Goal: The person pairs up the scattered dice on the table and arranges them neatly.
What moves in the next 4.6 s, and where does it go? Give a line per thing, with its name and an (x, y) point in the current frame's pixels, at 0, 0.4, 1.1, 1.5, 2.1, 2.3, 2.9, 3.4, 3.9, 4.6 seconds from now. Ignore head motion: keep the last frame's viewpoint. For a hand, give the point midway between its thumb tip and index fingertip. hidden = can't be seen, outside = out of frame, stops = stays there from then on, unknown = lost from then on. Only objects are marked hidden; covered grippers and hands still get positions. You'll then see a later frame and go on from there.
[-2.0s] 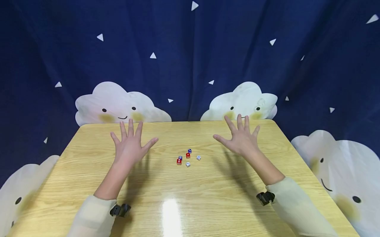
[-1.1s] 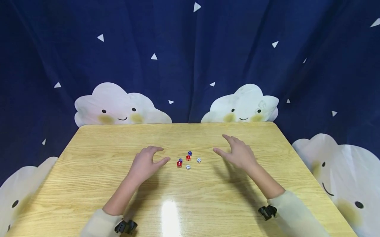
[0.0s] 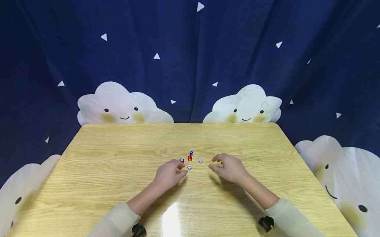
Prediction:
white die: (189, 167) (189, 167) (190, 167) (190, 171) (190, 180) (191, 185) (192, 192) stops
left hand: (188, 169) (189, 168) (191, 169) (191, 172) (191, 182) (193, 186) (193, 192) stops
right hand: (213, 163) (210, 169) (208, 170) (207, 172) (206, 175) (205, 177) (199, 186) (195, 192) (195, 192) (208, 166)

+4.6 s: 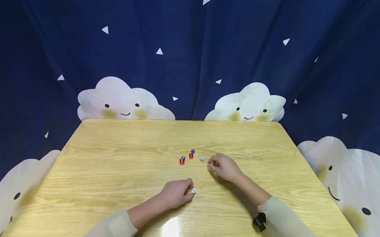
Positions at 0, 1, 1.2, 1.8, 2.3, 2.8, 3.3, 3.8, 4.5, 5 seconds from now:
white die: (202, 159) (202, 158) (204, 160) (206, 165) (206, 174) (205, 181) (202, 188) (199, 190) stops
right hand: (210, 165) (203, 159) (205, 160) (207, 166) (207, 174) (207, 182) (204, 189) (201, 191) stops

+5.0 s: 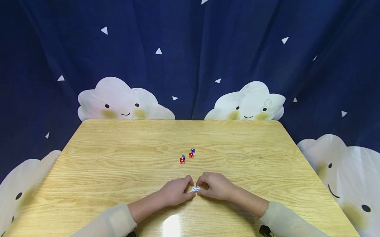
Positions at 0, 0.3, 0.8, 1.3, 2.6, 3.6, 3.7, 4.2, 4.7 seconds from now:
red die: (182, 161) (182, 161) (182, 161) (182, 161) (183, 161) (188, 165) (189, 166) (190, 168) (191, 169)
left hand: (196, 190) (195, 187) (184, 167) (179, 162) (183, 162) (189, 167) (189, 167) (191, 169) (192, 170)

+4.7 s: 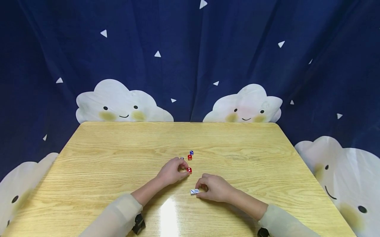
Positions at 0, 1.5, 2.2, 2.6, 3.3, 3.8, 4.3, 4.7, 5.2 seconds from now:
red die: (190, 157) (190, 157) (190, 157) (190, 158) (190, 158) (194, 158) (198, 160) (199, 163) (199, 165)
right hand: (198, 193) (202, 169) (195, 160) (192, 157) (191, 158) (196, 159) (199, 161) (200, 164) (201, 166)

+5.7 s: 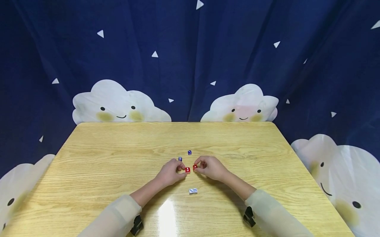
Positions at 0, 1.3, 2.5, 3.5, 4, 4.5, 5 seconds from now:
left hand: (187, 173) (187, 173) (183, 170) (181, 159) (183, 159) (187, 158) (187, 159)

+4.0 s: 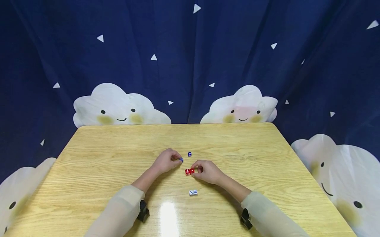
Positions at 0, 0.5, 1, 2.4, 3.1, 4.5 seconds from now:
right hand: (193, 173) (193, 173) (193, 173) (196, 163) (193, 155) (192, 156)

